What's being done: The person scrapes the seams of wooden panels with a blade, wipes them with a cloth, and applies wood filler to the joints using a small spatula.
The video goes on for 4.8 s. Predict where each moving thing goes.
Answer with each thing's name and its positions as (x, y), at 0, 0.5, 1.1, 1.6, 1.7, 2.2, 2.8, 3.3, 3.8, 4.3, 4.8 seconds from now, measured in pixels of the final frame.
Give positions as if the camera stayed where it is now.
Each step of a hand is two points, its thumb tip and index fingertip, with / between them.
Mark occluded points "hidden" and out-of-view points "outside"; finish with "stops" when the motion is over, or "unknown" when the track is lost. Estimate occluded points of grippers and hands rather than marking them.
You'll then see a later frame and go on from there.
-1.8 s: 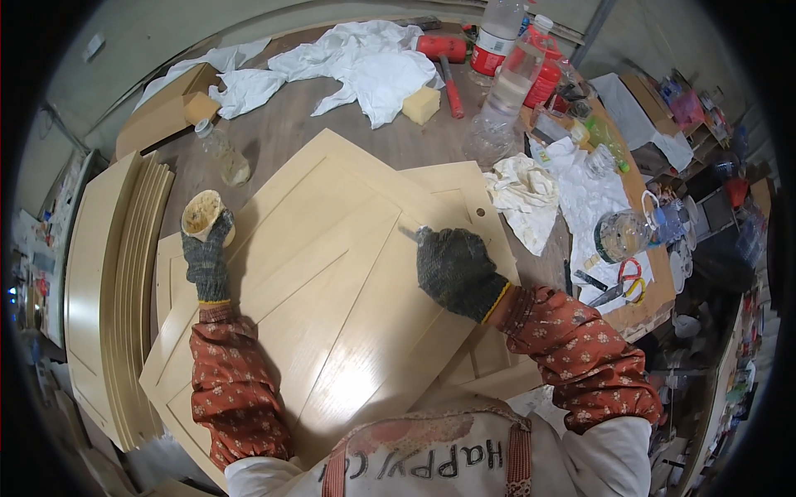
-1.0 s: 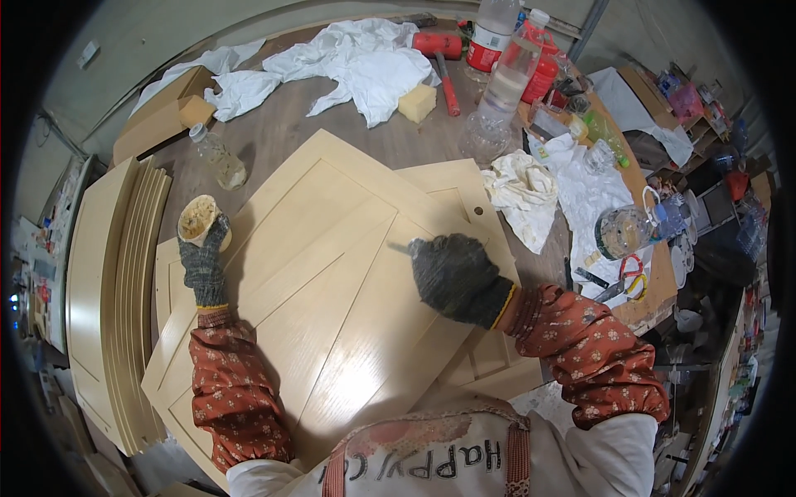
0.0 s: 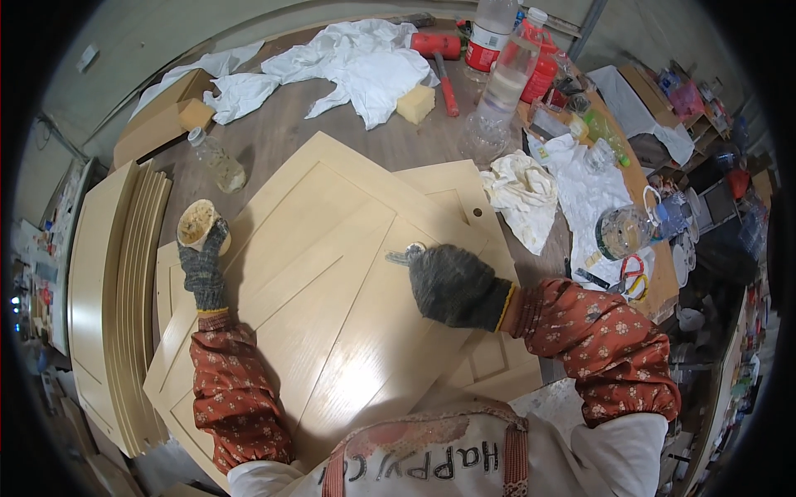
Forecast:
cup of wood filler: (200, 225) (203, 225) (204, 225) (204, 227) (203, 228) (199, 232) (197, 232) (204, 228) (216, 223) stops
small metal spatula blade: (399, 257) (420, 211) (416, 222) (415, 212) (413, 212) (403, 208) (408, 212) (394, 201) (410, 208) (424, 221) (408, 215)
left hand: (219, 225)/(197, 215) (222, 226)/(203, 214) (224, 227)/(203, 216) (222, 229)/(204, 217) (221, 230)/(203, 218) (218, 235)/(202, 222) (219, 235)/(200, 224) (224, 233)/(212, 218) (239, 228)/(223, 213) (234, 232)/(218, 217) (233, 233)/(216, 217)
right hand: (428, 270)/(434, 262) (445, 224)/(440, 205) (428, 235)/(437, 229) (435, 218)/(420, 198) (433, 217)/(415, 196) (423, 210)/(409, 192) (431, 216)/(415, 200) (414, 193)/(396, 190) (436, 206)/(416, 195) (446, 219)/(427, 208) (436, 219)/(420, 201)

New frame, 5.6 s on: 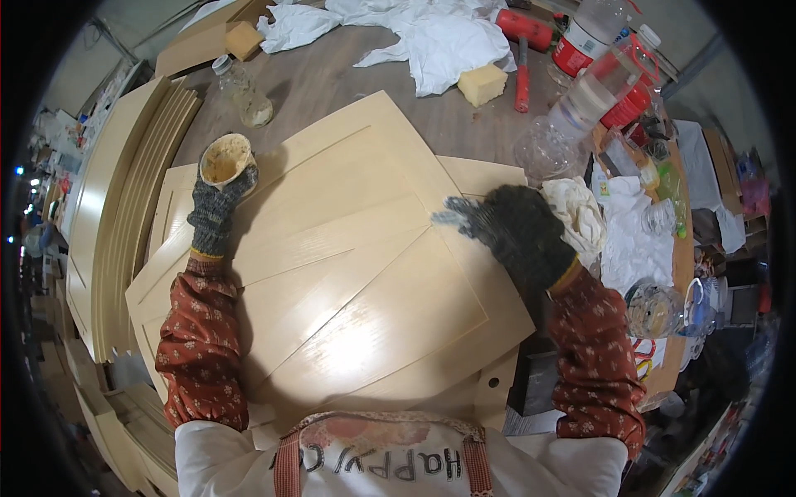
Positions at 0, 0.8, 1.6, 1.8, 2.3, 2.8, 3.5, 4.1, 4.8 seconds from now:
small metal spatula blade: (446, 217) (430, 195) (433, 192) (415, 165) (401, 145) (471, 265) (457, 243) (459, 216) (440, 217)
right hand: (478, 230)/(461, 206) (452, 214)/(442, 195) (458, 205)/(448, 183) (438, 173)/(432, 160) (428, 151)/(406, 138) (496, 275)/(474, 252) (483, 254)/(471, 238) (474, 234)/(470, 224) (461, 234)/(461, 217)

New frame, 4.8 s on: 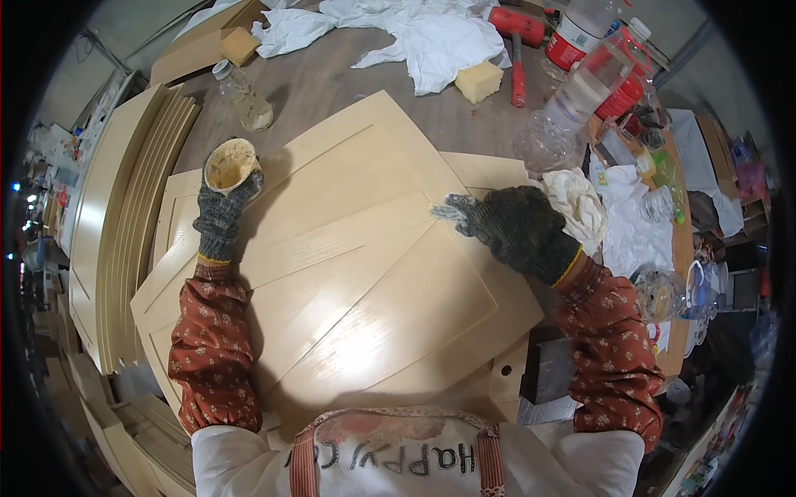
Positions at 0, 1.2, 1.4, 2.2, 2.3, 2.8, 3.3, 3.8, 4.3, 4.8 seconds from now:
cup of wood filler: (231, 166) (230, 167) (229, 167) (225, 160) (224, 159) (265, 298) (360, 380) (364, 372) (360, 372) (378, 368)
small metal spatula blade: (445, 212) (462, 216) (459, 206) (521, 252) (529, 267) (520, 264) (524, 251) (509, 261) (524, 255) (531, 289)
left hand: (254, 177)/(239, 156) (249, 178)/(238, 157) (251, 178)/(238, 158) (243, 170)/(239, 154) (241, 170)/(238, 152) (300, 311)/(276, 253) (410, 389)/(345, 324) (405, 375)/(342, 326) (400, 373)/(344, 327) (413, 371)/(361, 328)
right hand: (466, 228)/(465, 212) (476, 212)/(485, 216) (467, 192)/(478, 194) (547, 239)/(547, 244) (552, 262)/(550, 265) (543, 267)/(538, 258) (541, 257)/(539, 256) (538, 261)/(536, 253) (546, 259)/(540, 255) (554, 286)/(552, 287)

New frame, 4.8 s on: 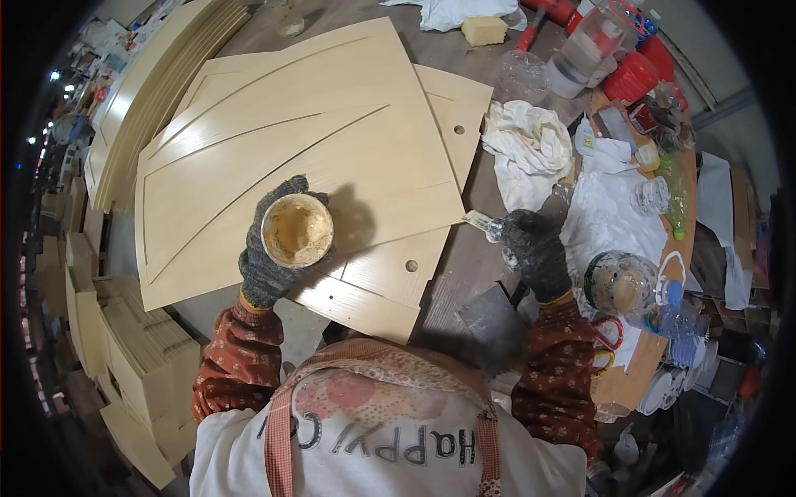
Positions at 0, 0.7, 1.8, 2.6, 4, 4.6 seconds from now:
cup of wood filler: (297, 230) (296, 229) (381, 270) (402, 251) (316, 221) (321, 228)
small metal spatula blade: (483, 222) (489, 219) (400, 262) (464, 276) (481, 231) (480, 197)
left hand: (329, 247)/(295, 189) (325, 244)/(297, 191) (381, 287)/(382, 214) (412, 296)/(412, 211) (349, 245)/(322, 183) (350, 259)/(326, 193)
right hand: (507, 228)/(506, 229) (504, 232)/(499, 227) (432, 287)/(422, 248) (497, 290)/(498, 270) (496, 248)/(501, 224) (500, 215)/(502, 191)

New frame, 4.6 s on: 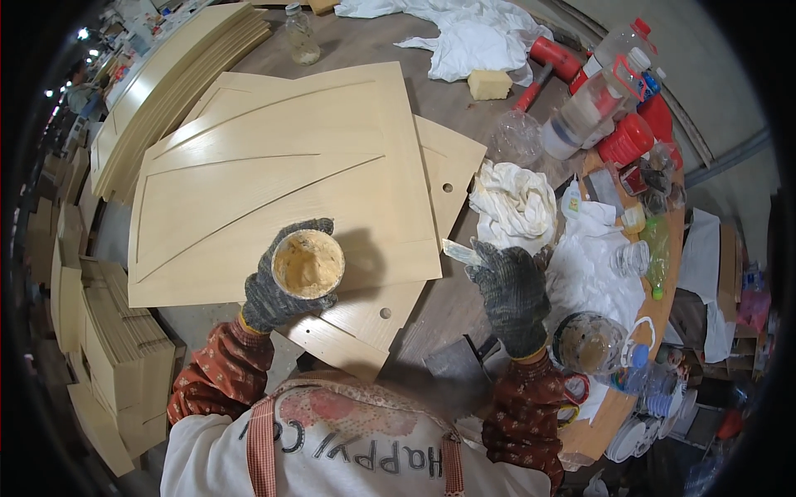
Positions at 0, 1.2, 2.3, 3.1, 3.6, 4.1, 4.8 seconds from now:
cup of wood filler: (308, 263) (321, 269) (333, 284) (328, 288) stops
small metal spatula blade: (460, 252) (470, 232) (441, 158) (418, 147) (414, 142) (413, 134) (413, 142)
left hand: (331, 296)/(317, 230) (345, 311)/(330, 231) (344, 325)/(343, 250) (333, 321)/(340, 255) (334, 317)/(335, 254) (338, 312)/(340, 254) (332, 315)/(333, 254)
right hand: (478, 271)/(482, 249) (489, 243)/(492, 227) (458, 181)/(450, 159) (436, 156)/(434, 151) (446, 169)/(427, 146) (434, 143)/(428, 140) (421, 156)/(425, 146)

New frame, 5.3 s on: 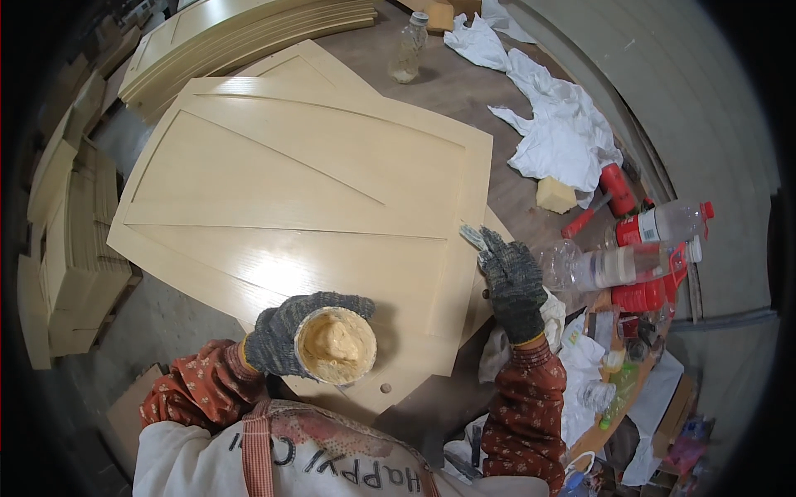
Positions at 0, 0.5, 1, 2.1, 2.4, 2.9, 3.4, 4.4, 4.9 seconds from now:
cup of wood filler: (336, 345) (333, 344) (332, 342) (326, 343) (324, 343) (331, 347) (340, 350) (375, 378) (276, 328)
small metal spatula blade: (473, 237) (475, 221) (469, 233) (461, 248) (461, 255) (462, 279) (473, 270) (459, 282) (452, 310)
left hand: (338, 371)/(361, 317) (331, 363)/(356, 316) (337, 354)/(357, 316) (314, 354)/(341, 309) (325, 361)/(350, 311) (334, 374)/(355, 318) (339, 385)/(363, 323) (356, 397)/(382, 347) (285, 360)/(279, 306)
right hand: (480, 257)/(479, 239) (480, 240)/(483, 221) (481, 253)/(481, 234) (489, 271)/(480, 253) (477, 282)/(478, 270) (483, 305)/(477, 282) (489, 297)/(485, 279) (447, 320)/(466, 285) (448, 342)/(463, 313)

